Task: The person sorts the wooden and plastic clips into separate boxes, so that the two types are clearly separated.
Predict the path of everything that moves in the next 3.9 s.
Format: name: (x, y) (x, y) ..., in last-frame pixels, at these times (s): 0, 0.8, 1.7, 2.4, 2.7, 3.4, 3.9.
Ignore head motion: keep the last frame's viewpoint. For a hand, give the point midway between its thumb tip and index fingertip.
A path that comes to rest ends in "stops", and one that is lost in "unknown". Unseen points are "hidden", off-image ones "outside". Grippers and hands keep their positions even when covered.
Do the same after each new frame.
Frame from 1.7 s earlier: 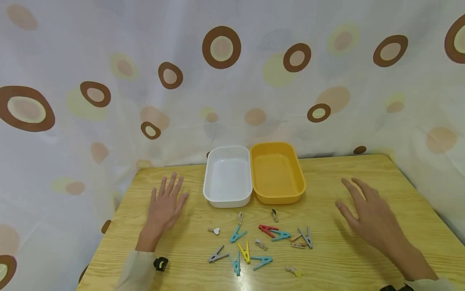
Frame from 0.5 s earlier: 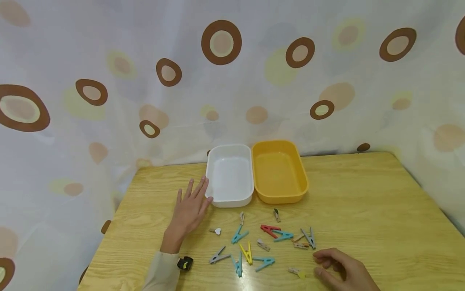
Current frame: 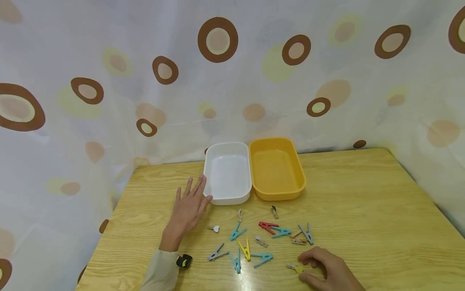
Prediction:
wooden clip with yellow heart: (295, 268) (295, 268) (288, 253) (271, 232) (266, 223) (246, 199) (234, 188)
right hand: (300, 262) (298, 263) (293, 246) (277, 227) (272, 220) (255, 199) (242, 186)

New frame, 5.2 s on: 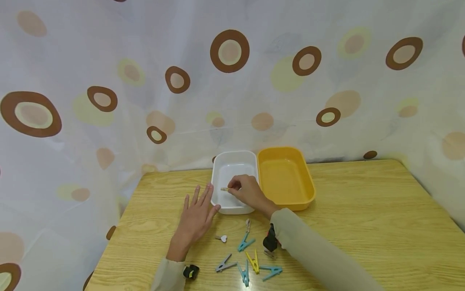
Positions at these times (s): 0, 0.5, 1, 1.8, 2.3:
right hand: (234, 188) (233, 188) (234, 187) (249, 192) (264, 202)

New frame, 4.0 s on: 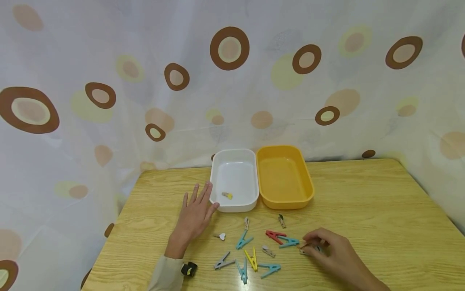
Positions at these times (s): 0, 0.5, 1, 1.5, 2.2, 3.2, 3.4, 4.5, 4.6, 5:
wooden clip with orange heart: (306, 253) (306, 253) (306, 252) (301, 246) (284, 235) (262, 211) (258, 210) (239, 185) (237, 184) (232, 182)
right hand: (305, 240) (307, 249) (306, 250) (303, 244) (288, 232) (268, 209) (265, 208) (246, 184) (244, 183) (239, 180)

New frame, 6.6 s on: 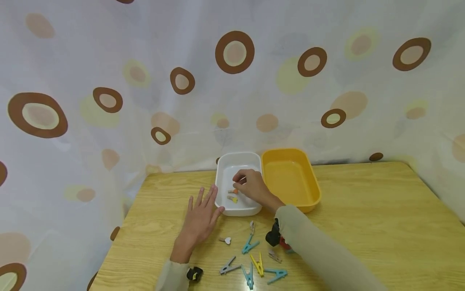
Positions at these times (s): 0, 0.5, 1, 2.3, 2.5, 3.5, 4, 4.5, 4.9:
wooden clip with light orange heart: (310, 251) (310, 251) (310, 251) (310, 251) (310, 251) (311, 250) (311, 249) (310, 244) (299, 232)
right hand: (239, 181) (243, 183) (253, 192) (289, 221) (297, 227) (312, 247) (311, 245) (310, 239) (300, 229)

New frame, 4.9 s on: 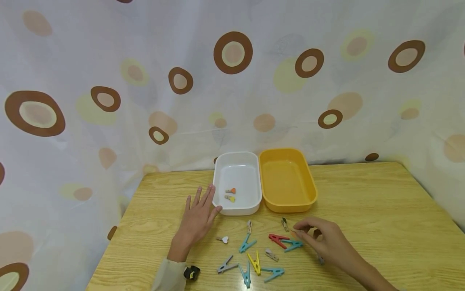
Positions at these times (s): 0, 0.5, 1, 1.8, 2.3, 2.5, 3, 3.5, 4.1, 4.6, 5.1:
wooden clip with light orange heart: (296, 231) (283, 220) (267, 206) (247, 186) (239, 180) (237, 178) (232, 177) (229, 178) (228, 186) stops
right hand: (296, 228) (284, 217) (271, 205) (254, 186) (245, 180) (243, 178) (238, 177) (235, 176) (235, 177) (239, 178) (246, 185)

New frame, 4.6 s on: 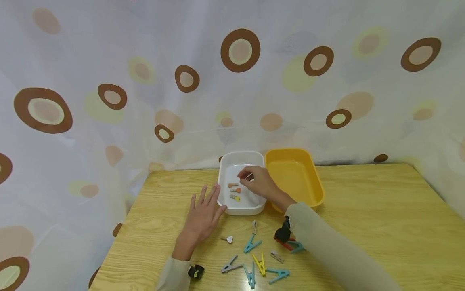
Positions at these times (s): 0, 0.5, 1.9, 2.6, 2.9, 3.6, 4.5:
wooden clip with white heart: (277, 256) (277, 256) (277, 256) (277, 256) (277, 256) (276, 258) (274, 244)
right hand: (245, 178) (251, 184) (275, 222) (280, 243) (281, 250) (280, 256) (280, 242)

